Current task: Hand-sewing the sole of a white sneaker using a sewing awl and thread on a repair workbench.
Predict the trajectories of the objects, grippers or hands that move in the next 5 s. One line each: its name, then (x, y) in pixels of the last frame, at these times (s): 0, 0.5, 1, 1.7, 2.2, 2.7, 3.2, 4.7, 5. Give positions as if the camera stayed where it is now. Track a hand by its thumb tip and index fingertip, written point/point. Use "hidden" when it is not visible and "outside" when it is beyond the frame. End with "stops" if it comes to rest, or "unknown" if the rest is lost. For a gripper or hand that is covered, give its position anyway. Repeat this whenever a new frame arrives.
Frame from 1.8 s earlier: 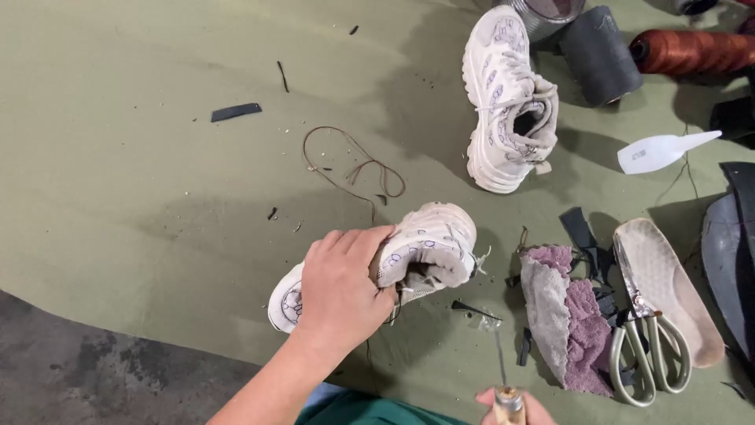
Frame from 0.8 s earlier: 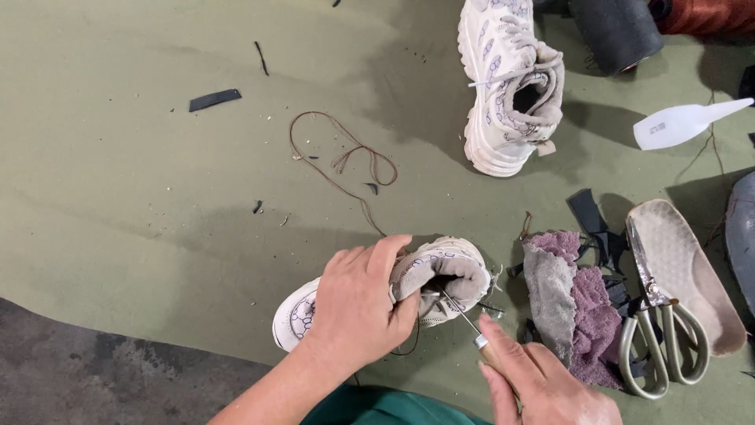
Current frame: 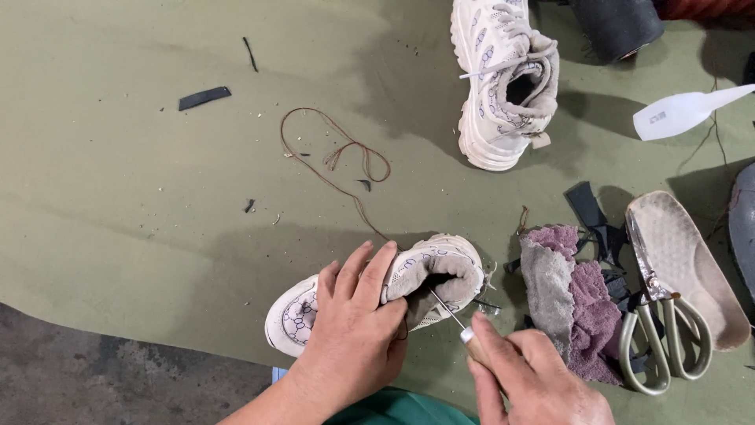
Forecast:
white patterned sneaker: (392, 287) (384, 288) (375, 291) (377, 288) (381, 289) (380, 290) (383, 289) stops
wooden-handled sewing awl: (470, 339) (466, 366) (459, 347) (456, 322) (457, 320) (458, 328) (455, 321) (453, 307) (457, 308)
left hand: (390, 323)/(387, 323) (395, 299)/(373, 308) (403, 304)/(378, 294) (405, 310)/(370, 314) (395, 310)/(375, 311) (405, 312)/(369, 313) (400, 309)/(374, 316) (390, 310)/(375, 321) (390, 309)/(376, 318)
right hand: (479, 361)/(479, 315) (478, 385)/(475, 345) (470, 368)/(469, 328) (461, 350)/(466, 332) (467, 346)/(463, 318) (470, 354)/(465, 314) (462, 349)/(472, 331) (468, 330)/(484, 329) (470, 328)/(491, 331)

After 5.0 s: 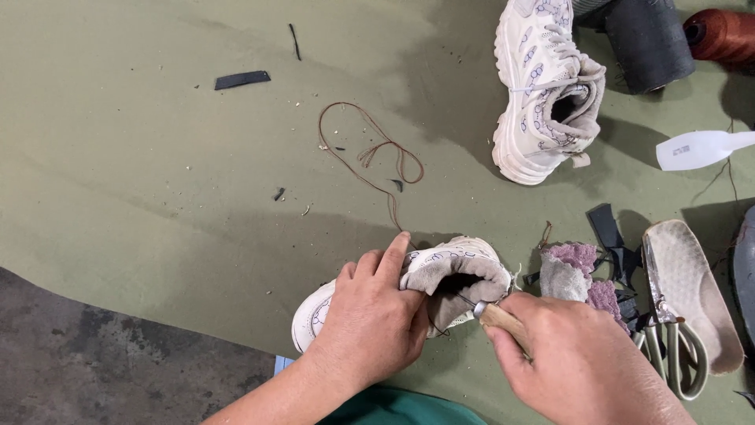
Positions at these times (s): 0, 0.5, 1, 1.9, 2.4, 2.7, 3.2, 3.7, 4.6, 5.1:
white patterned sneaker: (415, 284) (415, 284) (415, 284) (431, 304) (429, 304) stops
wooden-handled sewing awl: (484, 312) (483, 312) (484, 317) (478, 320) (476, 321) (475, 322) (480, 327) (477, 322) stops
left hand: (420, 307)/(404, 315) (421, 305)/(402, 314) (424, 304)/(407, 308) (409, 263)/(411, 276) (410, 267)/(411, 284) (410, 265)/(407, 280) (405, 265)/(403, 277) (401, 265)/(401, 278) (411, 268)/(410, 280) (415, 269)/(411, 280)
right hand: (497, 333)/(516, 337) (496, 334)/(514, 336) (495, 340)/(520, 347) (490, 345)/(498, 346) (486, 346)/(494, 346) (486, 347)/(494, 348) (487, 352)/(497, 351) (487, 347)/(492, 344) (486, 342)/(492, 334) (487, 342)/(495, 336)

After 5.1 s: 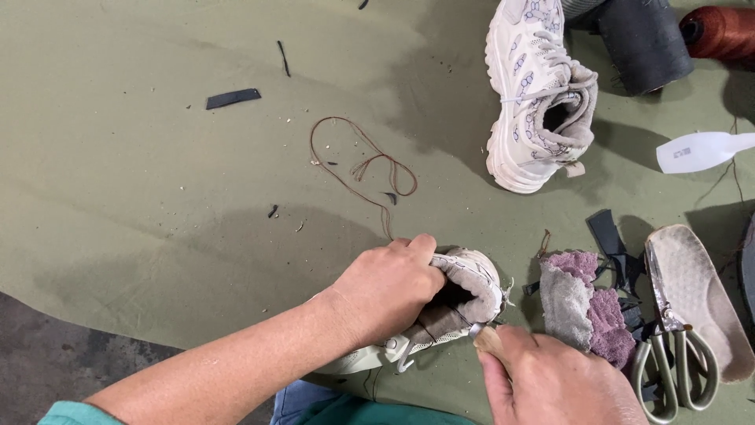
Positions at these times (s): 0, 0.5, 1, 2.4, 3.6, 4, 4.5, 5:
left hand: (415, 285)/(412, 296) (412, 286)/(408, 297) (412, 284)/(407, 298) (411, 286)/(413, 291) (412, 296)/(418, 285) (413, 301)/(420, 284) (414, 303)/(418, 288) (416, 297)/(418, 292)
right hand: (489, 360)/(498, 353) (492, 368)/(498, 366) (482, 361)/(492, 358) (472, 358)/(484, 356) (468, 363)/(487, 354) (472, 367)/(488, 360) (480, 368)/(489, 360) (472, 364)/(490, 357)

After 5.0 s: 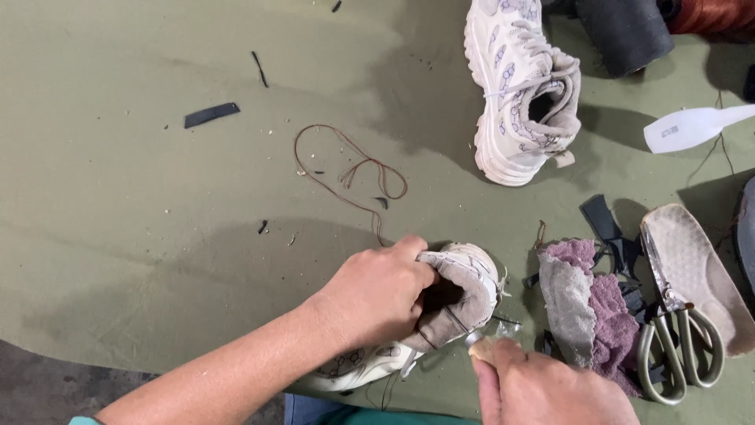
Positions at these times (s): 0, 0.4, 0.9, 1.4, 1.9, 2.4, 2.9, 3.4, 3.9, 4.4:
white patterned sneaker: (419, 323) (419, 322) (419, 323) (420, 323) (421, 324) (409, 330) (404, 332) (403, 330) (406, 331) (409, 332)
left hand: (417, 301)/(418, 295) (411, 300)/(413, 296) (418, 305)/(413, 291) (418, 302)/(412, 287) (415, 295)/(415, 288) (408, 284)/(426, 283) (411, 283)/(437, 281) (410, 282)/(426, 289) (412, 284)/(430, 287) (414, 289)/(425, 291)
right hand: (479, 364)/(496, 354) (476, 361)/(492, 346) (468, 363)/(499, 352) (464, 362)/(496, 357) (464, 360)/(499, 348) (469, 363)/(496, 356) (463, 364)/(484, 353) (462, 368)/(471, 361) (471, 371)/(490, 383) (470, 367)/(499, 350)

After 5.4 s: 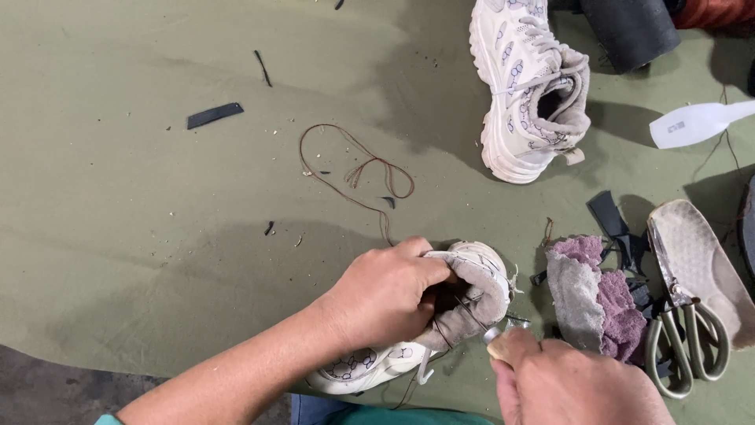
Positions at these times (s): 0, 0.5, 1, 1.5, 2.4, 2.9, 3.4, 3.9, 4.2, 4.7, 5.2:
wooden-handled sewing awl: (494, 339) (491, 331) (491, 330) (486, 329) (485, 329) (488, 331) (484, 333) stops
right hand: (507, 368)/(521, 367) (503, 363)/(522, 355) (505, 365)/(518, 335) (496, 357)/(516, 360) (496, 353)/(514, 353) (501, 357)/(515, 360) (497, 355)/(516, 361) (491, 356)/(508, 359) (490, 355)/(513, 350) stops

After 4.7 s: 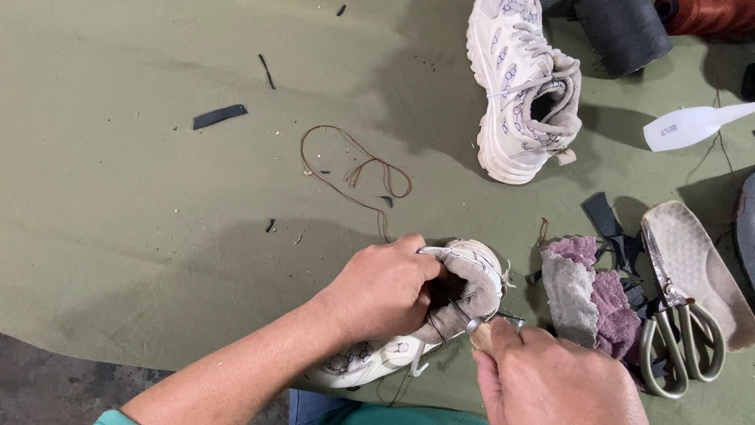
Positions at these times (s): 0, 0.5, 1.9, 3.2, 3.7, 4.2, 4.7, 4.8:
wooden-handled sewing awl: (477, 329) (475, 330) (479, 334) (478, 335) (487, 341) (491, 346) stops
left hand: (416, 292)/(422, 288) (420, 292)/(425, 287) (429, 290)/(430, 283) (427, 295)/(444, 281) (438, 296)/(445, 286) (425, 284)/(418, 292) (423, 285)/(434, 284) (423, 286)/(422, 290)
right hand: (486, 354)/(506, 348) (486, 352)/(508, 349) (476, 353)/(507, 359) (482, 354)/(495, 358) (490, 363)/(501, 360) (495, 368)/(507, 362) (497, 359)/(530, 382) (499, 358)/(531, 378)

